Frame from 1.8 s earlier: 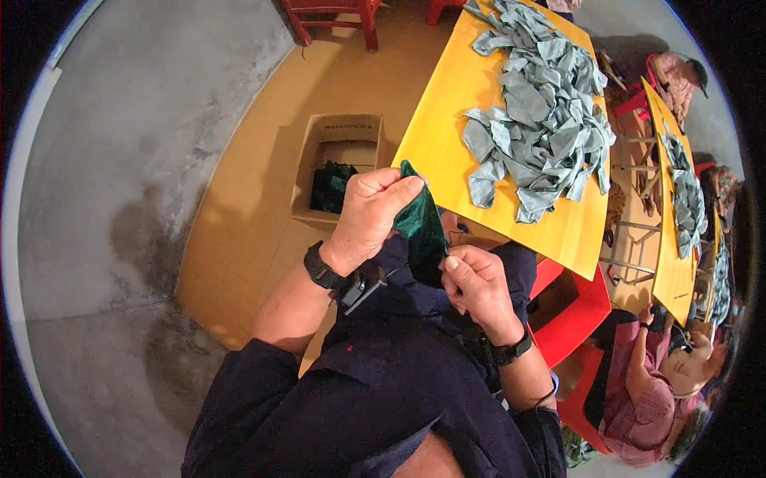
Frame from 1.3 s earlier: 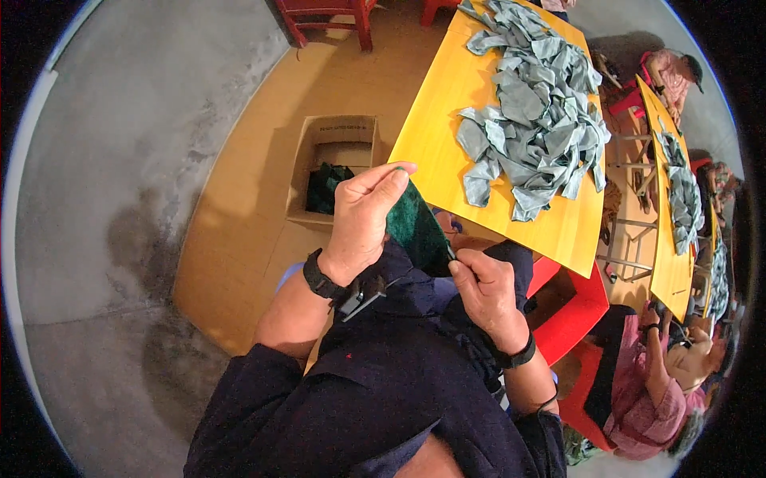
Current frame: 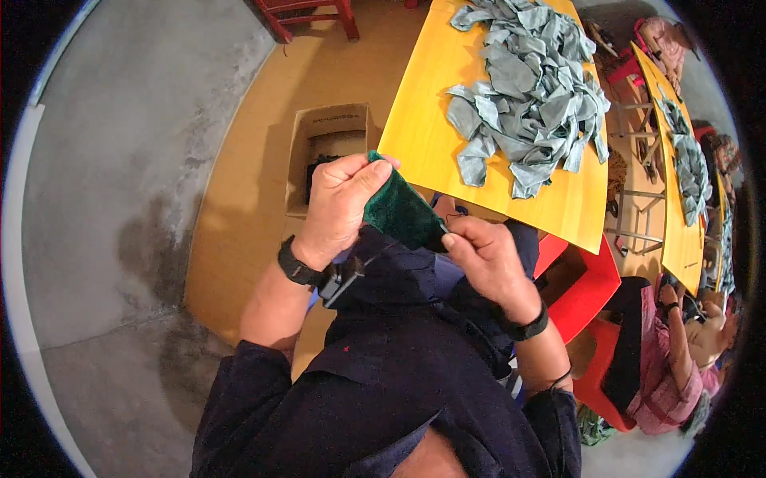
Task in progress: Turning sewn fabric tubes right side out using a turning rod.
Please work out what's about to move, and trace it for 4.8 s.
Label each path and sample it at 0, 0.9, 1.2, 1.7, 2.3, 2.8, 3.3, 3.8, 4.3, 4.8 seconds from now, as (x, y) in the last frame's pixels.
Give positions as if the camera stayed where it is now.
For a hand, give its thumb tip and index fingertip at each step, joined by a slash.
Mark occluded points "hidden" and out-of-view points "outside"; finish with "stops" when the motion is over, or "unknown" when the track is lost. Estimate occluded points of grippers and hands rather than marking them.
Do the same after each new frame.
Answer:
dark green velvet fabric tube: (403, 209) (353, 208) (350, 208) (338, 202) hidden hidden hidden hidden hidden hidden
grey and green fabric tube: (474, 160) (474, 160) (474, 160) (474, 160) (474, 160) (469, 173) (474, 172) (453, 177) (459, 179) (455, 183)
thin black turning rod: (445, 229) (414, 210) (429, 181) (417, 175) (494, 165) (488, 155) (484, 167) (477, 173) (469, 176) (467, 176)
left hand: (384, 166)/(396, 166) (302, 164)/(307, 159) (290, 161)/(295, 155) (272, 160)/(281, 157) (315, 186)/(303, 181) (411, 173)/(414, 171) (463, 206)/(467, 210) (448, 199)/(459, 198) (447, 206)/(451, 214) (441, 201)/(440, 206)
right hand: (444, 239)/(448, 238) (421, 243)/(429, 251) (423, 218)/(422, 239) (408, 197)/(406, 222) (482, 178)/(496, 185) (476, 191)/(483, 200) (474, 202)/(470, 207) (457, 205)/(457, 205) (455, 208)/(458, 207) (457, 209)/(459, 213)

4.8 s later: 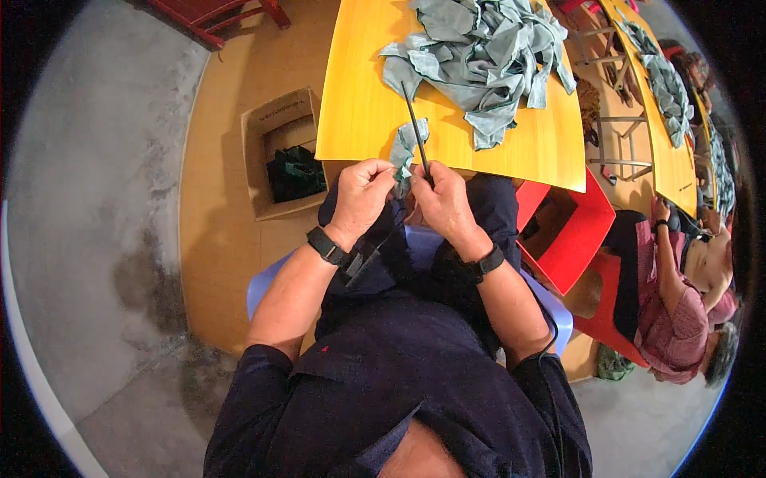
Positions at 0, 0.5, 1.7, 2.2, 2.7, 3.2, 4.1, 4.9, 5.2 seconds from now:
grey and green fabric tube: (406, 149) (406, 150) (406, 153) (389, 145) (345, 68) (361, 128) (370, 135) (380, 152) (378, 171)
thin black turning rod: (418, 139) (407, 147) (408, 142) (392, 137) (441, 101) (418, 179) (413, 192) (390, 225) (381, 247)
left hand: (394, 172)/(396, 178) (395, 181)/(401, 179) (392, 182)/(393, 177) (390, 177)/(388, 177) (338, 79)/(336, 81) (380, 146)/(379, 146) (381, 145)/(394, 153) (381, 167)/(392, 176) (370, 186)/(383, 195)
right hand: (414, 177)/(419, 180) (406, 185)/(406, 185) (409, 183)/(416, 185) (406, 169)/(418, 171) (440, 137)/(429, 154) (432, 203)/(437, 211) (420, 208)/(429, 217) (387, 244)/(391, 258) (424, 190)/(407, 215)

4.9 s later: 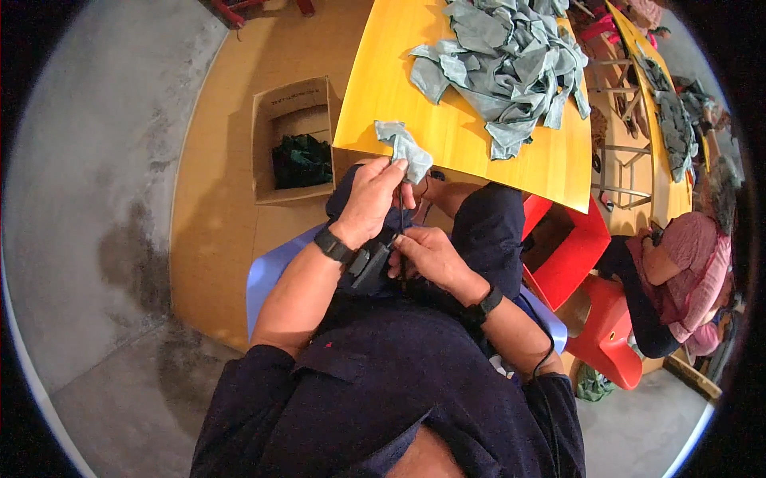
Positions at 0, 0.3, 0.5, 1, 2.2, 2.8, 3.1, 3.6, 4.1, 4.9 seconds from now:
grey and green fabric tube: (405, 148) (401, 166) (412, 160) (416, 155) (416, 163) (436, 162) (431, 175) (426, 174) (426, 186) (399, 134)
thin black turning rod: (402, 222) (394, 243) (401, 241) (400, 241) (400, 235) (407, 229) (407, 230) (404, 233) (403, 233) (418, 194)
left hand: (403, 163)/(413, 174) (390, 180)/(402, 191) (408, 180)/(415, 194) (403, 187)/(410, 198) (405, 174)/(414, 173) (418, 190)/(420, 200) (417, 197)/(419, 203) (416, 185)/(416, 190) (416, 188)/(416, 198) (397, 149)/(398, 148)
right hand: (398, 241)/(399, 255) (441, 191)/(421, 214) (422, 154)/(406, 169) (418, 173)/(407, 178) (409, 189)/(407, 187) (433, 160)/(427, 157) (427, 173)/(419, 171) (422, 173)/(413, 177) (422, 187)/(415, 195) (416, 211)/(420, 205)

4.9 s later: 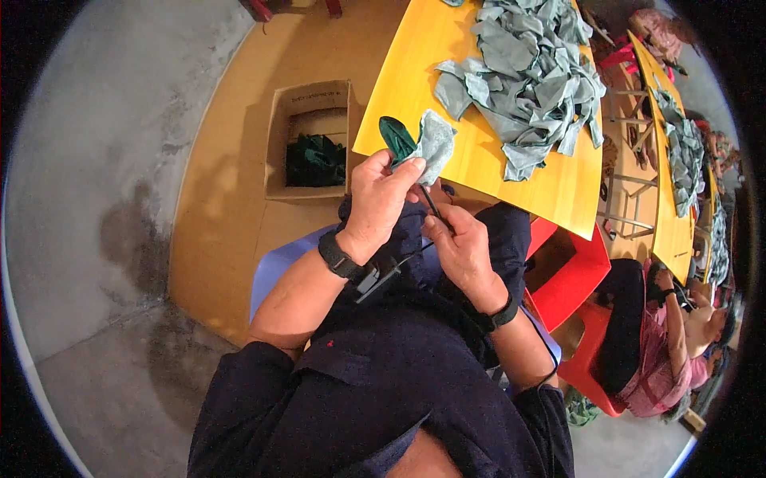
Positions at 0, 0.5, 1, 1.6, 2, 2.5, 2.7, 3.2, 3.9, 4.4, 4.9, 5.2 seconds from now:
grey and green fabric tube: (421, 146) (402, 157) (428, 167) (428, 152) (396, 168) (395, 182) (402, 183) (390, 186) (400, 195) (390, 191) (404, 201) (395, 223)
thin black turning rod: (432, 206) (428, 207) (449, 196) (452, 190) (438, 213) (428, 215) (436, 207) (422, 215) (424, 219) (418, 227) (436, 233) (434, 244)
left hand: (418, 160)/(419, 159) (425, 166)/(438, 168) (424, 202)/(417, 208) (405, 182)/(402, 182) (364, 129)/(370, 157) (378, 160)/(376, 189) (384, 175)/(380, 200) (373, 173)/(376, 189) (395, 198)/(389, 213) (375, 176)/(377, 200) (377, 194)/(365, 162) (370, 198)/(378, 186)
right hand: (429, 222)/(433, 216) (430, 226)/(433, 224) (451, 210)/(445, 234) (450, 205)/(452, 215) (443, 224)/(449, 220) (435, 232)/(448, 239) (442, 223)/(454, 232) (429, 229)/(432, 224) (435, 230)/(436, 210) (424, 241)/(427, 231) (442, 245)/(440, 235) (442, 257)/(434, 256)

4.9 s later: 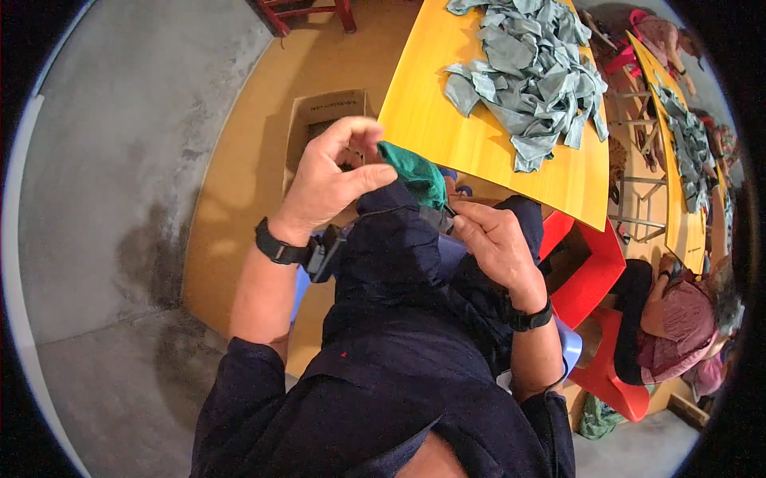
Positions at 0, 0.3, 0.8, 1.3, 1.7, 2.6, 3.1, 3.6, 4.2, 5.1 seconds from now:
grey and green fabric tube: (420, 182) (411, 192) (406, 189) (417, 193) (419, 189) (409, 202) (407, 197) (410, 198) (403, 198) (402, 191)
left hand: (395, 165)/(383, 137) (388, 168)/(396, 159) (379, 159)/(389, 155) (398, 160)/(407, 172) (404, 173)/(410, 179) (394, 171)/(397, 172) (389, 144)/(394, 142) (385, 160)/(393, 160) (383, 157)/(396, 159) (381, 170)/(394, 165)
right hand: (458, 223)/(455, 215) (458, 231)/(451, 233) (454, 230)/(454, 227) (459, 231)/(462, 222) (454, 223)/(458, 216) (453, 231)/(457, 225) (443, 227)/(432, 238) (454, 227)/(459, 223) (432, 228)/(432, 231) (441, 222)/(444, 219)

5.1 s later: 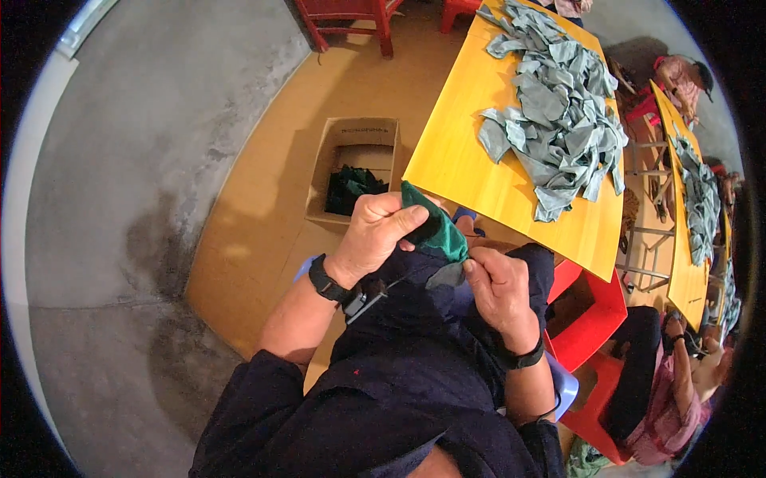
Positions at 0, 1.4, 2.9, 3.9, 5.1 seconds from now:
grey and green fabric tube: (437, 232) (435, 224) (454, 194) (450, 190) (454, 183)
thin black turning rod: hidden (465, 256) (491, 213) (470, 189) (488, 167)
left hand: (420, 210)/(431, 206) (425, 191)/(433, 200) (446, 199)/(440, 212) (451, 193)/(457, 206) (456, 192)/(460, 199)
right hand: (467, 264)/(469, 261) (474, 269)/(476, 266) (496, 240)/(495, 245) (461, 222)/(461, 220) (474, 199)/(474, 204)

